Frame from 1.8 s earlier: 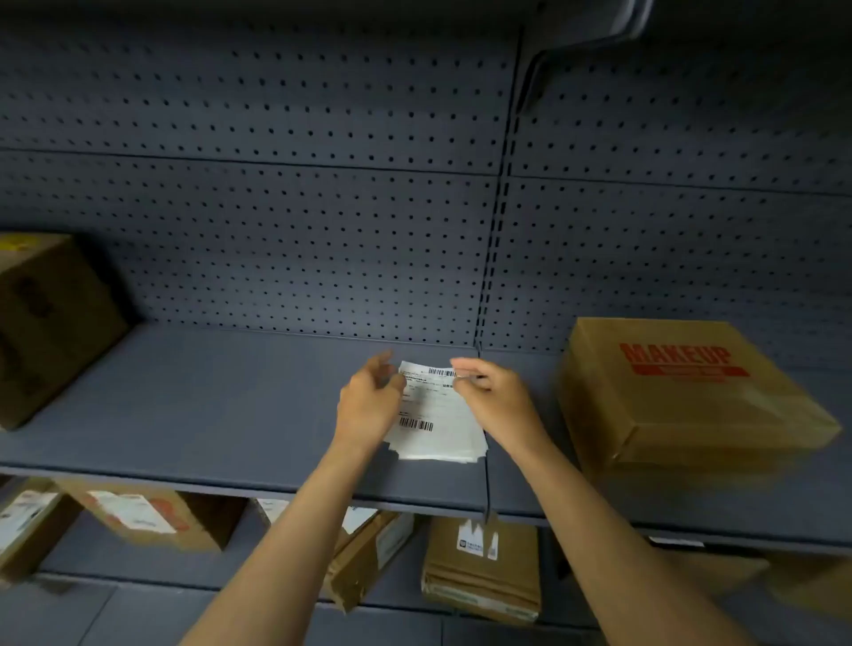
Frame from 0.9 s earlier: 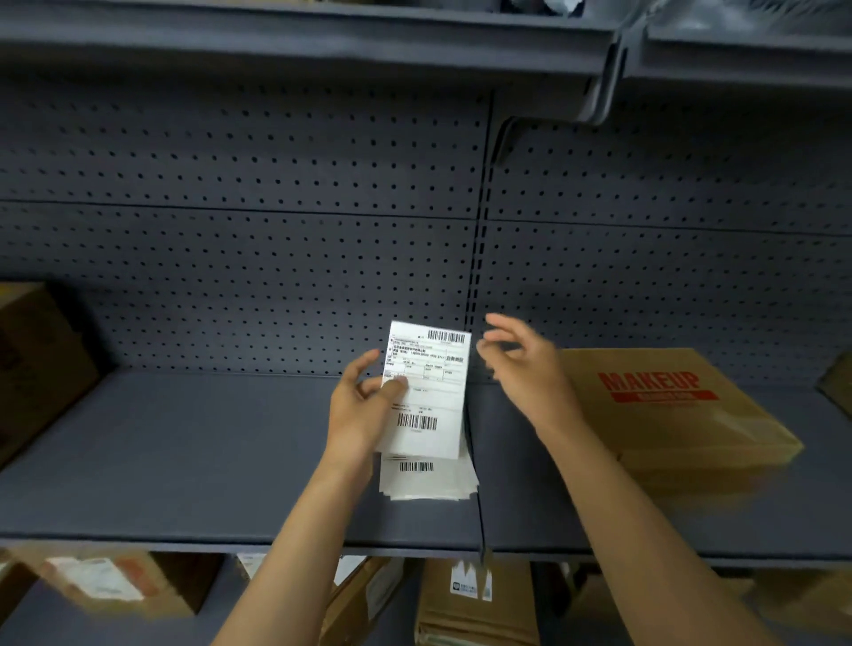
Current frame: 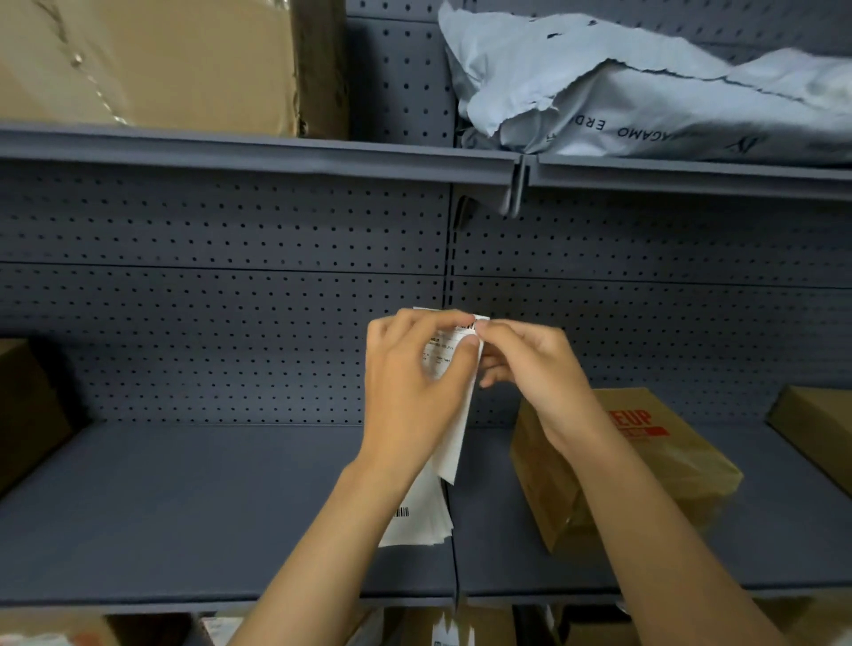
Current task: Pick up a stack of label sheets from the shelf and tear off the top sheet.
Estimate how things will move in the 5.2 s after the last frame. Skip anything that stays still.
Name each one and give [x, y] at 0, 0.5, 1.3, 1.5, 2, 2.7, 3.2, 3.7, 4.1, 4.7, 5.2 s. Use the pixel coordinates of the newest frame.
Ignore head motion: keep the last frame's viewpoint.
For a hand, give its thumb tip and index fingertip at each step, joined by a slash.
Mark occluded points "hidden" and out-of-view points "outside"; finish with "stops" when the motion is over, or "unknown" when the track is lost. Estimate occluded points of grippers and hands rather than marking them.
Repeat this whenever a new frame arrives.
printed white shipping label: [450, 373] [453, 349] [445, 403] [449, 405] [449, 334] [415, 336] [402, 325] [386, 309] [372, 307] [320, 326] [287, 380]
blank white label backing paper: hidden hidden hidden hidden [468, 384] [470, 339] [472, 330] [477, 326] [482, 331] [507, 347] [454, 485]
left hand: [469, 336]/[475, 320] [469, 335]/[478, 321] [457, 339]/[471, 338] [456, 335]/[473, 335] [426, 324]/[440, 328] [370, 323]/[387, 328] [347, 322]/[364, 326] [320, 312]/[338, 317] [296, 312]/[314, 318] [241, 314]/[264, 317] [251, 338]/[276, 337]
right hand: [480, 324]/[459, 337] [480, 335]/[463, 335] [467, 340]/[457, 342] [468, 338]/[457, 341] [483, 343]/[473, 351] [513, 337]/[500, 347] [524, 343]/[512, 354] [541, 340]/[527, 348] [557, 338]/[539, 340] [578, 330]/[559, 326] [465, 418]/[472, 435]

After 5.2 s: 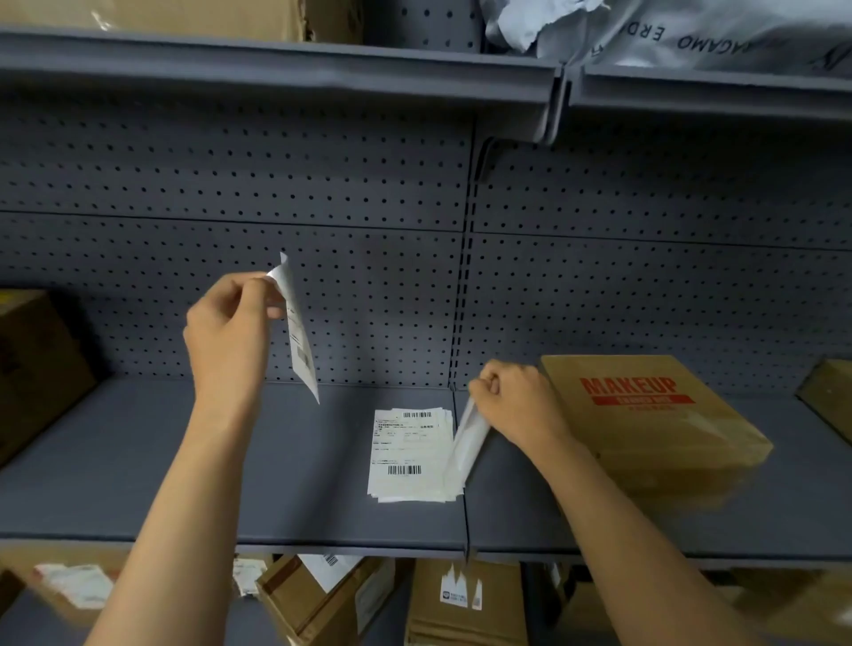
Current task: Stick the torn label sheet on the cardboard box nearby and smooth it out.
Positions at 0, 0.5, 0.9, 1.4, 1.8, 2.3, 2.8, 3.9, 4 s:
printed white shipping label: [298, 333] [373, 360] [381, 327] [385, 338] [439, 327] [534, 336] [640, 348] [644, 382] [643, 387]
blank white label backing paper: [467, 446] [404, 436] [427, 445] stops
left hand: [260, 288]/[286, 288] [347, 332]/[364, 335] [354, 320]/[373, 323] [340, 309]/[351, 307] [394, 307]/[400, 312] [484, 310]/[487, 328] [593, 314]/[593, 337] [604, 351]/[597, 368] [600, 355]/[594, 373]
right hand: [480, 380]/[487, 397] [434, 394]/[462, 418] [387, 360]/[407, 355] [428, 334]/[426, 345] [489, 312]/[487, 328] [586, 310]/[580, 326] [685, 326]/[678, 338] [678, 361]/[676, 375] [678, 363]/[678, 380]

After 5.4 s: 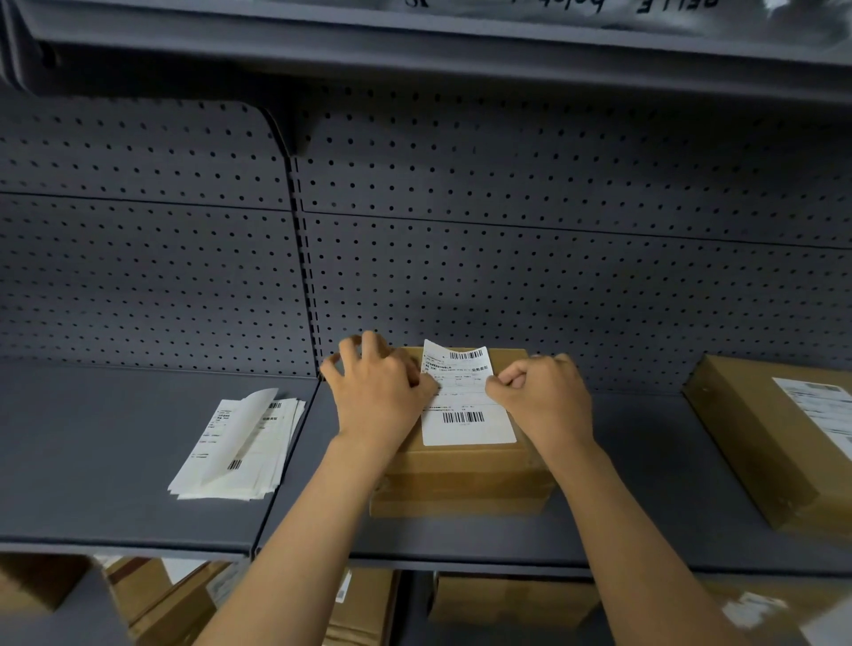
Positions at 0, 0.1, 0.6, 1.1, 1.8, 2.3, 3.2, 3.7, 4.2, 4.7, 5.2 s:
left hand: [428, 374]/[408, 383] [429, 375]/[402, 379] [448, 375]/[446, 368] [441, 373]/[441, 369] [440, 386]/[445, 382] [436, 391]/[439, 393] [436, 387]/[424, 351] [433, 398]/[400, 365] [446, 409]/[425, 366] [441, 403]/[421, 372] [437, 410]/[415, 376]
right hand: [493, 375]/[496, 387] [494, 377]/[502, 387] [458, 374]/[448, 361] [471, 378]/[466, 364] [481, 383]/[470, 373] [494, 391]/[480, 382] [489, 385]/[491, 377] [491, 397]/[506, 381] [465, 410]/[483, 389] [463, 414]/[480, 393] [477, 413]/[492, 390]

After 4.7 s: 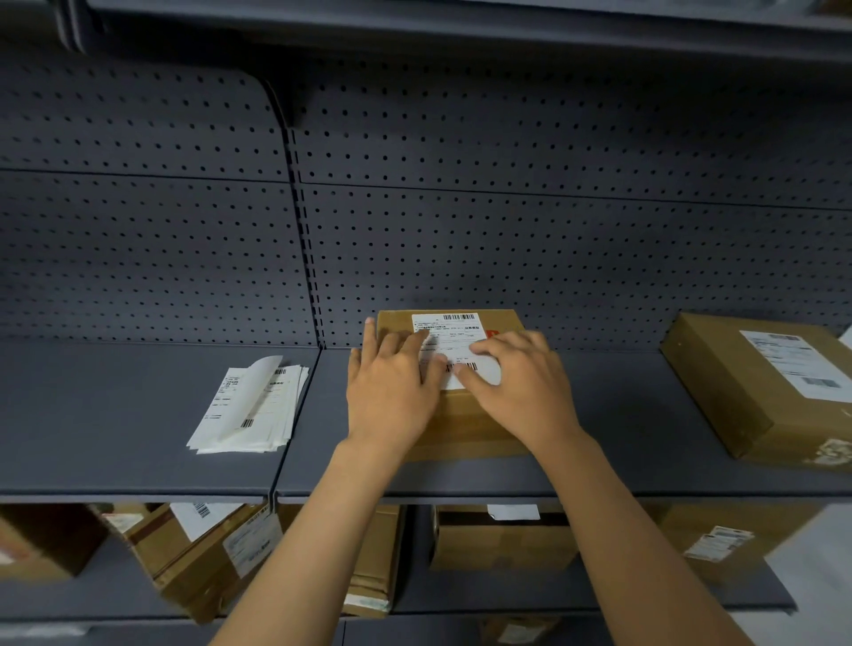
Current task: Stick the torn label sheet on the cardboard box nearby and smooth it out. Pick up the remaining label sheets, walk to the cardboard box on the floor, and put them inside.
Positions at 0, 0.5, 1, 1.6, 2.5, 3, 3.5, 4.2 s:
blank white label backing paper: [248, 397] [248, 397] [248, 397] [248, 397] [248, 397] [250, 409] [246, 389] outside
left hand: [438, 354]/[419, 329] [435, 359]/[413, 332] [424, 372]/[399, 331] [340, 352]/[332, 324] [168, 362]/[165, 335] [217, 399]/[231, 392] [217, 384]/[225, 394] outside
right hand: [458, 363]/[473, 346] [471, 362]/[484, 343] [488, 372]/[503, 346] [478, 341]/[477, 317] [224, 340]/[216, 327] [252, 369]/[261, 386] [241, 371]/[245, 368] outside

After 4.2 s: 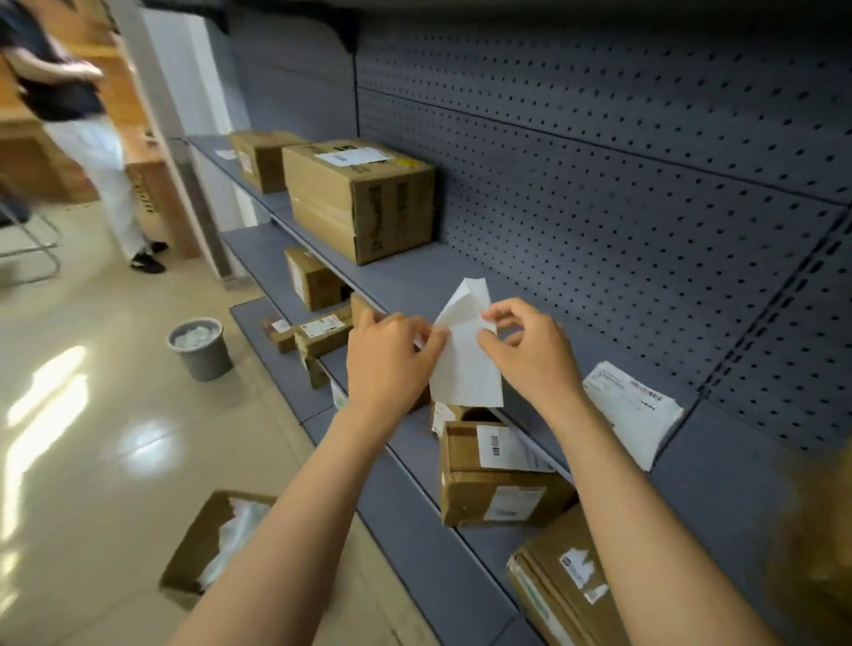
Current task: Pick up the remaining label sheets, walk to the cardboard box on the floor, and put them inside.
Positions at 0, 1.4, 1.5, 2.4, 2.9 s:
blank white label backing paper: [466, 349] [110, 370] [109, 374] [184, 488] [200, 518]
left hand: [438, 319]/[430, 342] [66, 361]/[81, 379] [62, 366]/[77, 387] [155, 480]/[163, 501] [159, 509]/[161, 512]
right hand: [479, 331]/[482, 318] [124, 351]/[116, 343] [123, 357]/[116, 349] [187, 472]/[180, 469] [209, 513]/[205, 509]

